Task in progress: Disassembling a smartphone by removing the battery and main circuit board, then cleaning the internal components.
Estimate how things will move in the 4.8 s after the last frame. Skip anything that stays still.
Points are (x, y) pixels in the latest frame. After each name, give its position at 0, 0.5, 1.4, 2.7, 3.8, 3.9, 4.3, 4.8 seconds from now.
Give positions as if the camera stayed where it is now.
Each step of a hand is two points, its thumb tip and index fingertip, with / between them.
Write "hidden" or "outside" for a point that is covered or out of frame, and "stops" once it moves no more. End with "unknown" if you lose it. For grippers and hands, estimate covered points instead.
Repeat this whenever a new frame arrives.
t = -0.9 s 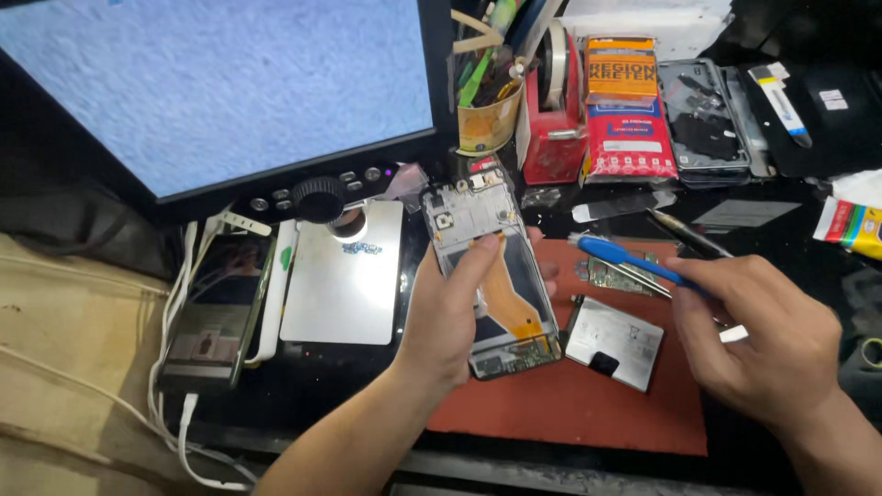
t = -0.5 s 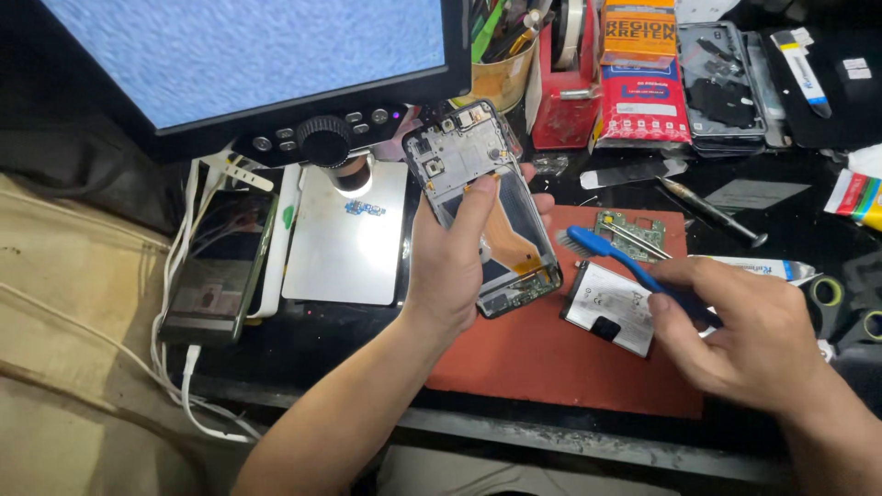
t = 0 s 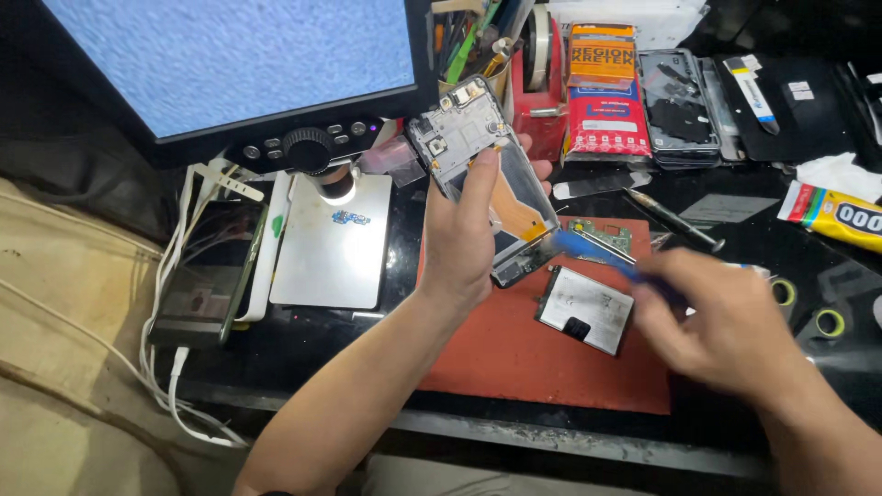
opened smartphone frame with orange flex cable: (485, 182) (489, 193) (479, 195) (477, 195) (476, 201) (478, 201) (484, 200) (492, 202)
blue toothbrush: (623, 269) (553, 303) (551, 312) (552, 312) (586, 283) (592, 283) (592, 281) (584, 280)
left hand: (493, 153)/(509, 129) (494, 166)/(515, 150) (475, 165)/(490, 143) (481, 169)/(495, 147) (477, 168)/(488, 145) (477, 168)/(485, 141) (482, 167)/(496, 143) (483, 164)/(515, 153)
right hand: (636, 303)/(627, 286) (594, 312)/(584, 295) (586, 338)/(574, 322) (590, 336)/(591, 336) (619, 315)/(605, 303) (613, 317)/(610, 317) (621, 303)/(602, 289) (616, 286)/(600, 271)

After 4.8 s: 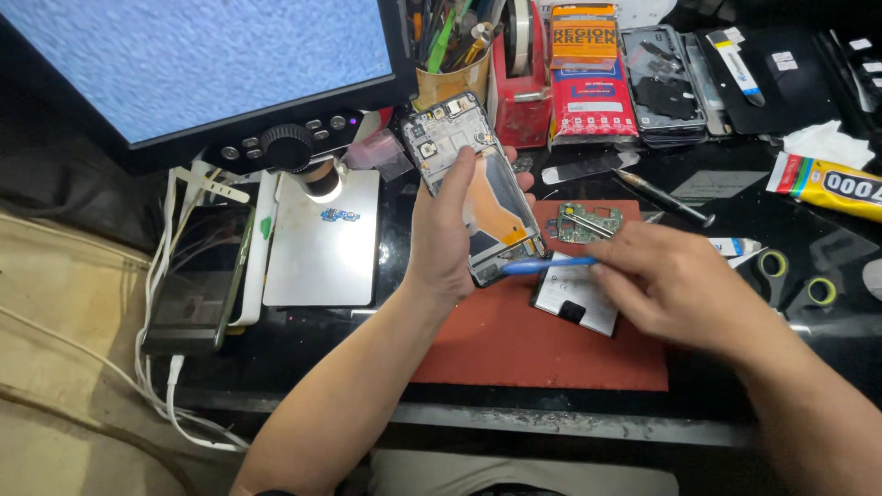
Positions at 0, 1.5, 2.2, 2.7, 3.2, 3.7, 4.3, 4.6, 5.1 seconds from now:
opened smartphone frame with orange flex cable: (474, 189) (487, 186) (494, 185) (500, 197) (522, 211) (532, 221) (513, 203) (508, 200) (499, 194)
blue toothbrush: (571, 262) (547, 266) (576, 249) (593, 227) (586, 228) (565, 281) (554, 290) (571, 286) (599, 223)
left hand: (462, 150)/(494, 138) (425, 152)/(515, 143) (435, 160)/(534, 149) (440, 164)/(546, 158) (469, 169)/(574, 186) (481, 173)/(585, 201) (458, 156)/(561, 172) (454, 157)/(551, 164) (452, 165)/(525, 154)
right hand: (602, 266)/(586, 252) (586, 267)/(569, 248) (596, 279)/(582, 261) (611, 254)/(601, 238) (599, 279)/(587, 268) (593, 297)/(595, 300) (579, 303)/(571, 300) (592, 312)/(591, 314) (611, 269)/(598, 257)

